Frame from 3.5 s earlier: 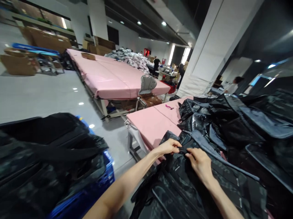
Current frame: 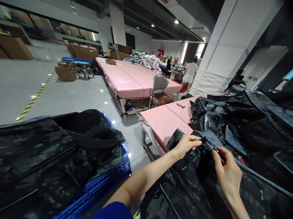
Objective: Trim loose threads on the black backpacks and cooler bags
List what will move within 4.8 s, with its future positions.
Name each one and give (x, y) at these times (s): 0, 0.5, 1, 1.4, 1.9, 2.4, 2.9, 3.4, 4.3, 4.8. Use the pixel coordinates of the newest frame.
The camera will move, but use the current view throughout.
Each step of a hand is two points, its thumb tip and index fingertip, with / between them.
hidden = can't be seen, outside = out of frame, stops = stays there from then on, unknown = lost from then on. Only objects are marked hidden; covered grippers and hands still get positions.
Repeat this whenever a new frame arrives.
black camouflage cooler bag: (206, 182) (205, 183) (213, 182) (205, 177) (204, 180) (204, 189) (201, 186) (201, 189) (204, 189) (208, 188)
black thread snips: (219, 153) (212, 146) (218, 143) (207, 149) (208, 153) (201, 155) (211, 158) (202, 152) (213, 155) (217, 151)
left hand: (203, 143)/(204, 142) (203, 144)/(205, 142) (202, 146)/(206, 147) (197, 147)/(203, 146) (192, 148)/(194, 150) (193, 152)/(195, 155) (195, 149)/(193, 153) (196, 149)/(194, 154) (193, 150)/(194, 153) (192, 150)/(192, 153)
right hand: (215, 153)/(217, 149) (214, 151)/(214, 148) (216, 146)/(213, 147) (200, 150)/(204, 158) (199, 149)/(199, 148) (203, 156)/(199, 153) (204, 156)/(208, 151) (203, 156)/(204, 151) (205, 153)/(207, 145) (227, 147)/(223, 153)

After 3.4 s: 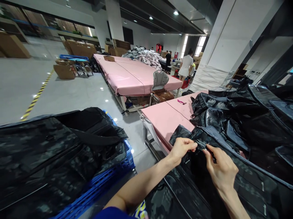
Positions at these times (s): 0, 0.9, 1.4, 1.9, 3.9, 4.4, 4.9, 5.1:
black camouflage cooler bag: (204, 182) (207, 182) (211, 181) (206, 181) (250, 152) (221, 149) (219, 152) (220, 152)
black thread snips: (205, 147) (215, 150) (219, 146) (224, 142) hidden outside outside outside
left hand: (199, 145)/(196, 149) (195, 146)/(196, 148) (194, 145)/(195, 148) (191, 146)/(194, 140) (192, 104)/(196, 103) (250, 174)/(265, 188) (260, 185)/(258, 180) (264, 180)/(256, 178)
right hand: (206, 151)/(207, 147) (208, 148)/(210, 141) (230, 143)/(226, 149) (213, 139)/(216, 145) unknown

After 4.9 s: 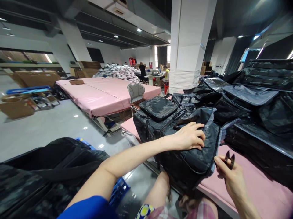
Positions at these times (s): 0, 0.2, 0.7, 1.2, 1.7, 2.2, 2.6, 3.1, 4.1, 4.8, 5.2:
black camouflage cooler bag: (179, 137) (179, 137) (178, 137) (178, 138) (178, 138) (178, 143) (179, 138) (177, 137) (176, 135) (180, 139) (178, 143)
black thread snips: (229, 161) (229, 161) (216, 150) (214, 150) (208, 147) (229, 145) (219, 148) (222, 154) (207, 149) (213, 159) (226, 155)
left hand: (203, 149)/(203, 147) (204, 145)/(202, 146) (201, 140)/(200, 142) (202, 142)/(199, 142) (200, 142)/(199, 142) (218, 141)/(209, 136) (191, 149)/(179, 143) (186, 143)/(182, 147) (188, 149)/(181, 150) (195, 116)/(196, 115) (199, 123)/(197, 122)
right hand: (215, 158)/(215, 162) (216, 158)/(216, 161) (217, 153)/(218, 148) (217, 151)/(216, 147) (213, 150)/(211, 146) (223, 143)/(223, 144) (208, 146)/(211, 151) (211, 154)/(217, 146) (209, 149)/(209, 147) (203, 156)/(205, 164) (213, 155)/(217, 152)

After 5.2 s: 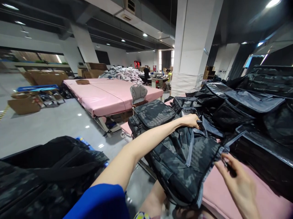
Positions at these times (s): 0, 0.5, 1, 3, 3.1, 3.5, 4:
black camouflage cooler bag: (178, 149) (176, 150) (174, 150) (216, 158) (215, 161) (220, 167) (219, 166)
black thread snips: (229, 167) (207, 138) (211, 148) (245, 160) (245, 163) (192, 160) (210, 217)
left hand: (200, 130)/(199, 128) (201, 131)/(200, 129) (189, 158)/(192, 152) unknown
right hand: (214, 166)/(218, 162) (210, 140)/(211, 137) (215, 149)/(214, 146) (247, 159)/(237, 150) (243, 161)/(233, 153) (203, 155)/(193, 149) (219, 201)/(208, 185)

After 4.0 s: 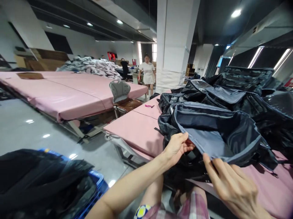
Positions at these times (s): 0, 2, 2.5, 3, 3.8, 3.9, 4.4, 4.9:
black camouflage cooler bag: (211, 143) (225, 142) (195, 151) (212, 163) (211, 150) (210, 149) (210, 147) (209, 146)
black thread snips: (208, 178) (290, 181) (282, 144) (252, 131) (218, 116) (214, 115) (209, 117) (206, 114)
right hand: (213, 166)/(205, 157) (281, 181)/(279, 175) (272, 145)/(268, 143) unknown

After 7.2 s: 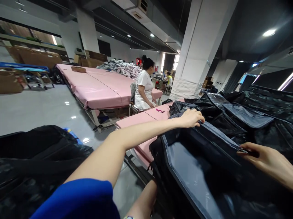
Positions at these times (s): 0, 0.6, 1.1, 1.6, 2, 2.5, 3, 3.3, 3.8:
black camouflage cooler bag: (215, 173) (209, 159) (207, 157) (207, 160) (200, 165) (201, 166) (200, 165) (199, 164) (197, 166)
black thread snips: (245, 151) (204, 123) (199, 122) (206, 125) (206, 151) (206, 133) (196, 131) (197, 130) (220, 173)
left hand: (198, 124)/(202, 122) (194, 120)/(192, 121) (194, 121)/(191, 122) (193, 120)/(192, 121) (193, 127)/(190, 128) (193, 128)/(189, 133) (192, 129)/(190, 134) (191, 129)/(189, 134) (197, 129)/(192, 134)
right hand: (240, 152)/(239, 150) (205, 124)/(206, 121) (202, 121)/(203, 121) (207, 125)/(208, 126) (217, 147)/(202, 138) (208, 134)/(207, 131) (200, 130)/(200, 129) (201, 130)/(200, 129) (239, 171)/(219, 157)

